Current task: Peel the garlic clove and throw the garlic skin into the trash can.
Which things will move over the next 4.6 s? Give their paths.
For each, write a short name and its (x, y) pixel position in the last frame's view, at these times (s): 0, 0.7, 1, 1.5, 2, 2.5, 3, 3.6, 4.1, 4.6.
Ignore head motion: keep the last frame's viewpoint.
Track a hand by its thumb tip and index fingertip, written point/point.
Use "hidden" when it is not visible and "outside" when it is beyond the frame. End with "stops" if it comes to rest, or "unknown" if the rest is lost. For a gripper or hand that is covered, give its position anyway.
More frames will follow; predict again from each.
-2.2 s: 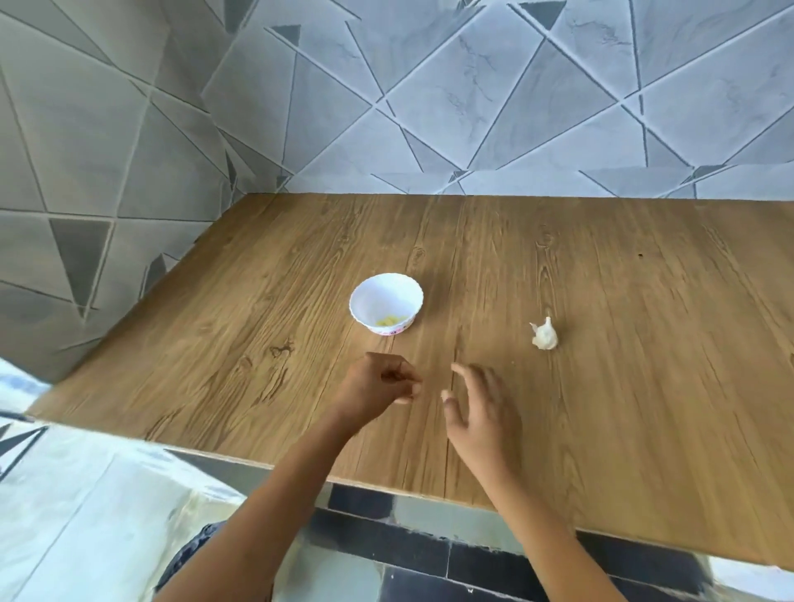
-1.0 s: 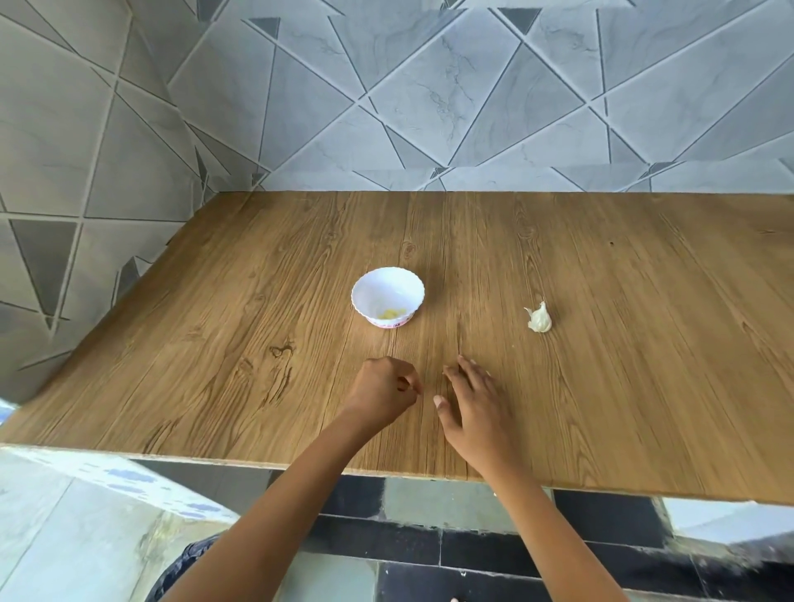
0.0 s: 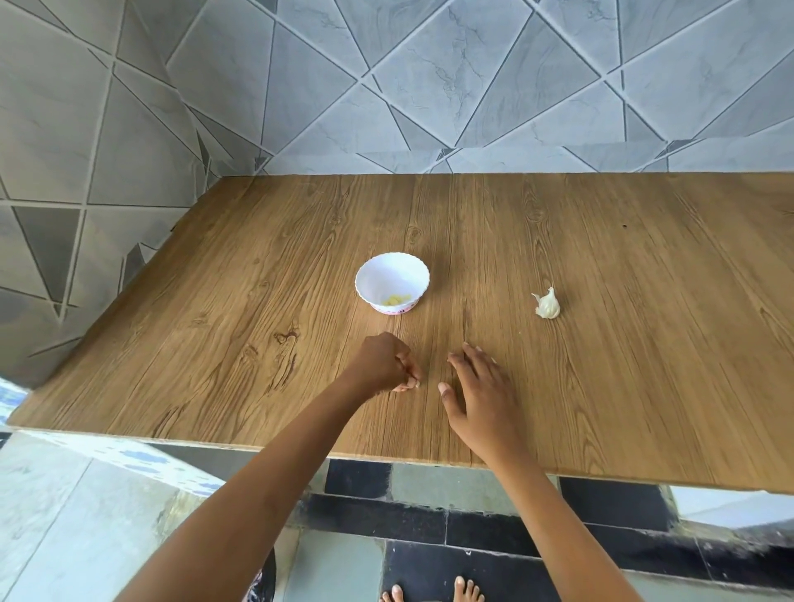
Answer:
left hand: (410, 381)/(413, 378) (430, 377)/(427, 369) (433, 376)/(431, 382) (429, 374)/(424, 376) (420, 360)/(414, 371) (421, 368)/(419, 376) (418, 366)/(417, 365) (422, 370)/(426, 371) (426, 357)/(424, 363) (429, 364)/(430, 368)
right hand: (444, 383)/(453, 363) (432, 379)/(428, 377) (436, 379)/(437, 385) (430, 386)/(424, 386) (430, 377)/(425, 370) (431, 372)/(427, 379) (431, 373)/(434, 378) (429, 371)/(423, 373) (434, 360)/(428, 351) (437, 362)/(432, 348)

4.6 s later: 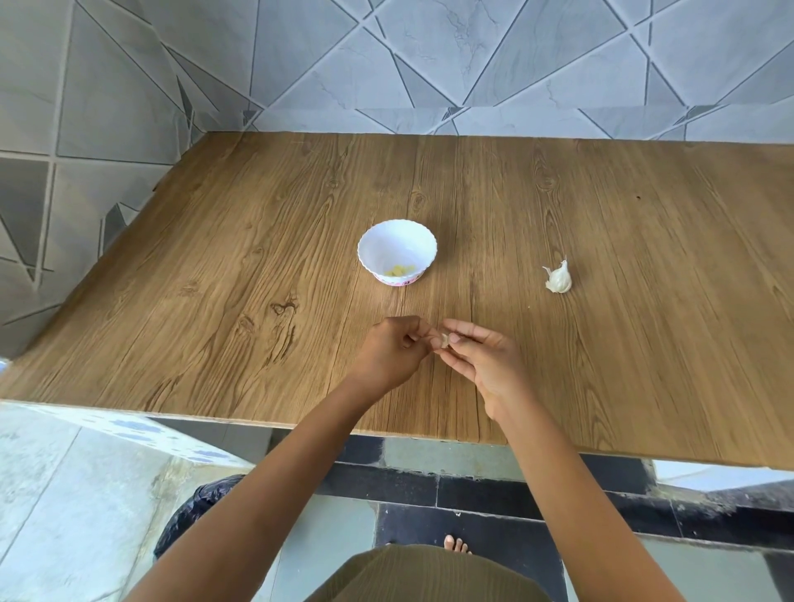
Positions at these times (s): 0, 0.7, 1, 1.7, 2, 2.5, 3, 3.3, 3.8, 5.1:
small garlic clove: (443, 339) (447, 334) (448, 334) (421, 328) (362, 305) stops
garlic skin scraps: hidden hidden hidden (429, 354) (429, 354) (429, 354) (450, 355) (464, 355) (490, 356) (247, 464)
left hand: (437, 338)/(438, 343) (409, 331)/(418, 332) (415, 340)/(419, 335) (409, 324)/(417, 322) (358, 305)/(359, 305) (370, 340)/(390, 332) (427, 349)/(443, 347) (430, 340)/(441, 341) (477, 341)/(487, 339) (147, 534)/(134, 516)
right hand: (445, 337)/(440, 322) (447, 336)/(448, 328) (449, 337)/(451, 329) (442, 334)/(433, 334) (447, 358)/(446, 337) (452, 368)/(452, 342) (475, 354)/(473, 331) (487, 331)/(470, 320) (475, 329)/(482, 326) (211, 443)/(181, 464)

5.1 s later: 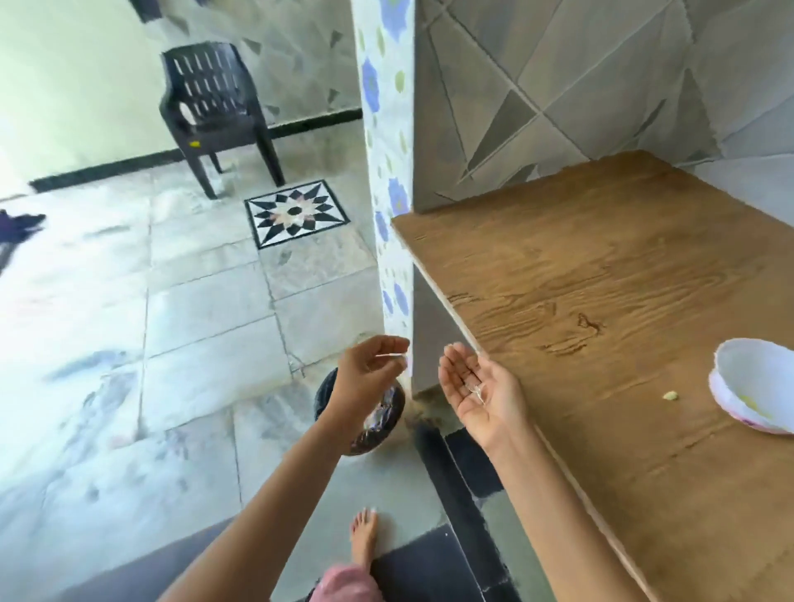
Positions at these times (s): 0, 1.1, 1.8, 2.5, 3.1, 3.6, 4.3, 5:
left hand: (401, 364)/(408, 348) (344, 396)/(350, 394) (365, 386)/(373, 387) (350, 391)/(352, 392) (326, 312)/(324, 293) (515, 368)/(527, 336) (669, 384)/(667, 385) outside
right hand: (471, 358)/(450, 350) (375, 377)/(370, 393) (380, 376)/(367, 390) (372, 368)/(358, 378) (349, 312)/(359, 299) (594, 440)/(621, 424) (781, 538)/outside outside

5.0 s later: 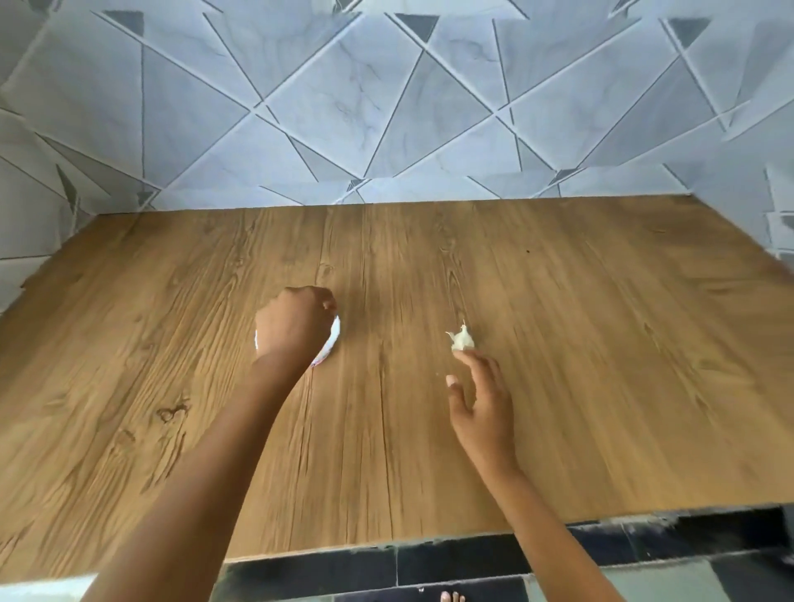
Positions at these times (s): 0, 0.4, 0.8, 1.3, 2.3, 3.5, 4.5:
garlic bulb: (462, 340) (459, 341) (457, 337) (441, 353) (433, 350) stops
small garlic clove: hidden hidden hidden hidden hidden (374, 434) (359, 426)
left hand: (314, 310)/(325, 312) (435, 361)/(439, 350) (463, 349)/(450, 340) (431, 355)/(433, 355) (375, 426)/(369, 428) (373, 431)/(372, 446) (358, 424)/(357, 438)
right hand: (449, 374)/(454, 350) (469, 332)/(465, 331) (464, 334)/(461, 335) (447, 350)/(440, 339) (405, 446)/(400, 417) (375, 435)/(377, 450) (368, 430)/(368, 429)

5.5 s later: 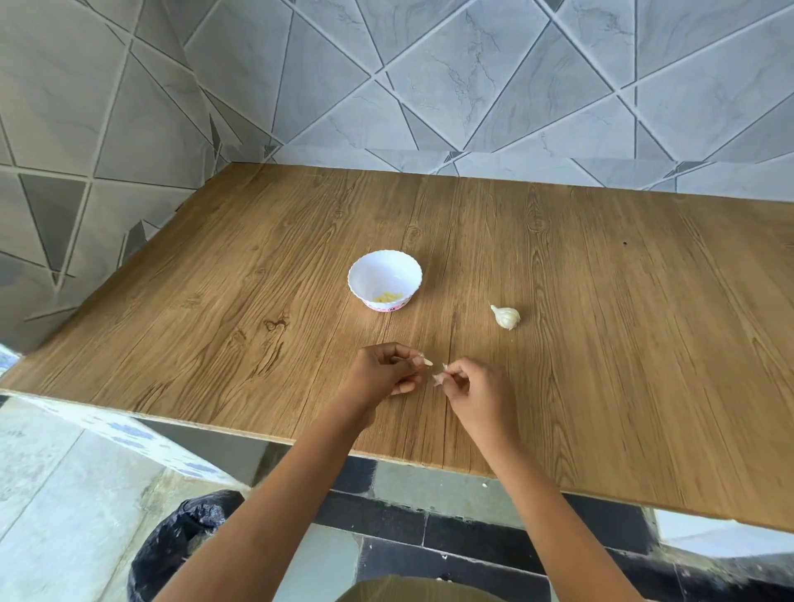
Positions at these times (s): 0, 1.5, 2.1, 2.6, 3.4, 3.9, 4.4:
small garlic clove: (427, 361) (434, 363) (351, 332) stops
garlic skin scraps: (440, 376) (419, 387) (419, 387) (437, 392) (470, 400) (470, 400) (206, 463)
left hand: (422, 361)/(424, 360) (422, 364)/(430, 356) (387, 356)/(410, 348) (414, 401)/(425, 400) (460, 377)/(471, 376) (393, 366)/(398, 355) (125, 482)/(129, 465)
right hand: (441, 374)/(443, 378) (434, 368)/(435, 359) (447, 393)/(460, 377) (463, 385)/(465, 359) (466, 364)/(459, 360) (467, 359)/(441, 353) (186, 426)/(149, 442)

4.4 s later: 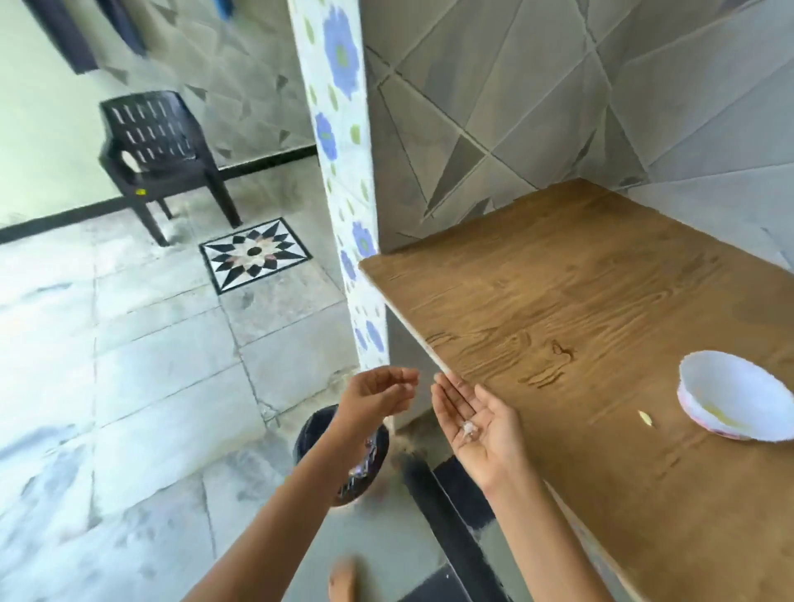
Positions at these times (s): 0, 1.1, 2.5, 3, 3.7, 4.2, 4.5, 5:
small garlic clove: (645, 418) (645, 418) (645, 418) (645, 418) (697, 413) (735, 410) hidden hidden
left hand: (411, 393)/(417, 383) (328, 442)/(333, 436) (321, 414)/(318, 406) (376, 331)/(383, 308) (645, 420)/(649, 418) (737, 396)/(731, 399) (752, 396)/(741, 400) outside
right hand: (469, 388)/(443, 380) (351, 426)/(345, 439) (334, 402)/(341, 396) (431, 357)/(454, 330) (756, 552)/(777, 553) (766, 550)/(768, 547) outside outside

